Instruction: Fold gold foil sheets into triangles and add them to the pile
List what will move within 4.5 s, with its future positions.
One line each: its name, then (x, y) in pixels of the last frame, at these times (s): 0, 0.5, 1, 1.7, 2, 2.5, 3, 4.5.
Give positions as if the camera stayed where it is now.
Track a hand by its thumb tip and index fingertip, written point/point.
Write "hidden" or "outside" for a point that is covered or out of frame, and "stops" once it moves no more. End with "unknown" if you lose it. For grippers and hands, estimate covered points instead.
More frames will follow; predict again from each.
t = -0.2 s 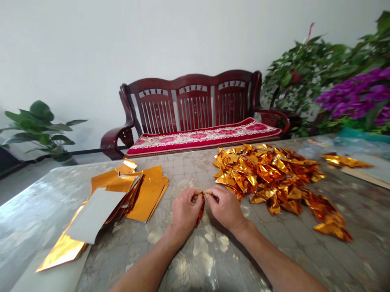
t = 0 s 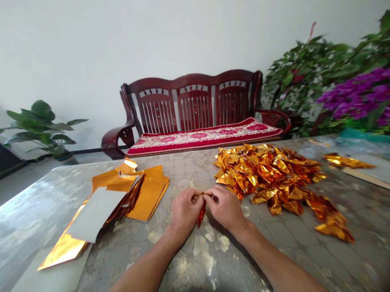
folded gold foil piece: (202, 208) (207, 210) (199, 203) (199, 206) (205, 196) (204, 196) (202, 192) (202, 196)
left hand: (200, 197)/(201, 198) (200, 196)/(203, 197) (201, 191)/(201, 194) (203, 191)/(199, 193) (204, 195)/(205, 197) (199, 194)/(201, 196) (195, 193)/(199, 189) (202, 191)/(200, 195)
right hand: (207, 195)/(205, 198) (208, 194)/(208, 199) (205, 193)/(205, 198) (204, 193)/(205, 197) (210, 187)/(209, 191) (207, 195)/(207, 196) (211, 190)/(210, 191) (205, 190)/(205, 196)

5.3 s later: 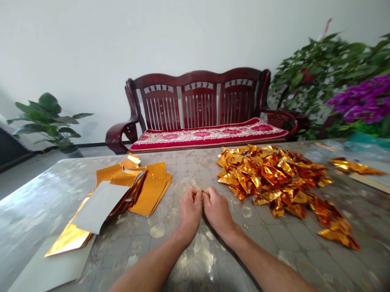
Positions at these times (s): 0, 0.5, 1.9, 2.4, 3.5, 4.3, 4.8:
folded gold foil piece: (201, 195) (203, 195) (208, 184) (265, 171) hidden hidden hidden
left hand: (199, 191)/(199, 198) (198, 188)/(200, 195) (182, 181)/(185, 179) (190, 184)/(189, 180) (167, 178)/(168, 173) (152, 185)/(153, 187) (159, 185)/(159, 187)
right hand: (205, 192)/(203, 198) (208, 191)/(203, 195) (220, 184)/(216, 176) (265, 167)/(268, 160) (210, 195)/(204, 194) stops

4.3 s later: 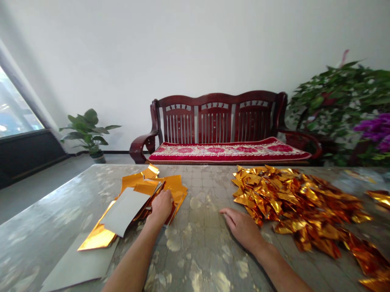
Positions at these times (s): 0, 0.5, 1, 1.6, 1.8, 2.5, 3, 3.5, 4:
gold foil sheet with grey back: (172, 197) (175, 199) (217, 209) (216, 204) stops
left hand: (170, 197)/(170, 199) (177, 197)/(176, 200) (209, 209)/(211, 200) (207, 216)/(213, 210) (211, 218)/(213, 222) (207, 212)/(205, 219) (207, 212)/(200, 218) (206, 212)/(200, 217) (206, 213)/(203, 211)
right hand: (226, 214)/(220, 213) (226, 214)/(220, 213) (231, 206)/(226, 206) (225, 214)/(223, 217) (223, 217)/(221, 219) (227, 214)/(226, 217) (227, 215)/(226, 218) (227, 215)/(226, 216) (227, 214)/(224, 212)

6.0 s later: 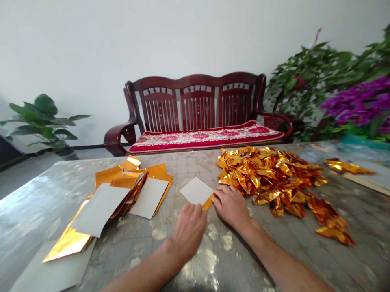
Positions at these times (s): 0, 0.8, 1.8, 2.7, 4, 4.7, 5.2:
gold foil sheet with grey back: (198, 193) (196, 194) (205, 190) (203, 191) (203, 190) (203, 191) (200, 195)
left hand: (200, 218)/(203, 220) (204, 209)/(208, 195) (197, 203)/(200, 201) (195, 197)/(190, 205) (199, 210)/(202, 206) (194, 213)/(196, 213) (199, 219)/(202, 220)
right hand: (215, 196)/(215, 196) (217, 191)/(214, 188) (209, 200)/(209, 202) (214, 197)/(213, 199) (208, 205)/(205, 205) (223, 202)/(217, 203) (217, 194)/(216, 192)

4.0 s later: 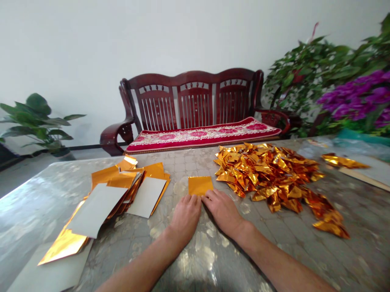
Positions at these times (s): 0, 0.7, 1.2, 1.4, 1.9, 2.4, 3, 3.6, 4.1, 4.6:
gold foil sheet with grey back: (200, 187) (201, 189) (198, 192) (200, 192) (195, 196) (200, 190) stops
left hand: (196, 208)/(200, 204) (191, 211)/(194, 211) (197, 216)/(200, 217) (200, 214)/(201, 216) (194, 199)/(201, 189) (192, 197)/(194, 187) (196, 200)/(196, 203) (193, 195)/(189, 201) (193, 194)/(186, 199) (197, 200)/(200, 201)
right hand: (206, 203)/(202, 202) (220, 200)/(215, 201) (214, 191)/(214, 190) (216, 191)/(212, 185) (206, 200)/(202, 186) (210, 192)/(210, 195) (209, 198)/(209, 202) (210, 195)/(212, 196) (210, 194)/(211, 195) (207, 196)/(206, 198)

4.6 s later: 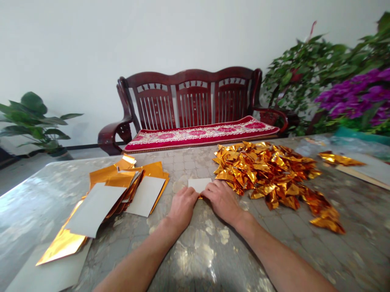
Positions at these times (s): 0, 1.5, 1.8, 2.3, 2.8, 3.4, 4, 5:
gold foil sheet with grey back: (200, 187) (200, 189) (200, 188) (200, 188) (205, 189) (207, 192) (204, 199) (202, 197)
left hand: (196, 199)/(199, 200) (185, 197)/(190, 189) (181, 194)/(186, 181) (188, 197)/(193, 196) (192, 198)/(193, 194) (192, 196)/(195, 191) (192, 198)/(196, 198) (197, 209)/(195, 203)
right hand: (206, 195)/(205, 197) (212, 197)/(207, 201) (210, 194)/(205, 193) (213, 194)/(207, 194) (207, 202)/(202, 204) (204, 204)/(196, 204) (217, 189)/(207, 188) (214, 199)/(212, 200)

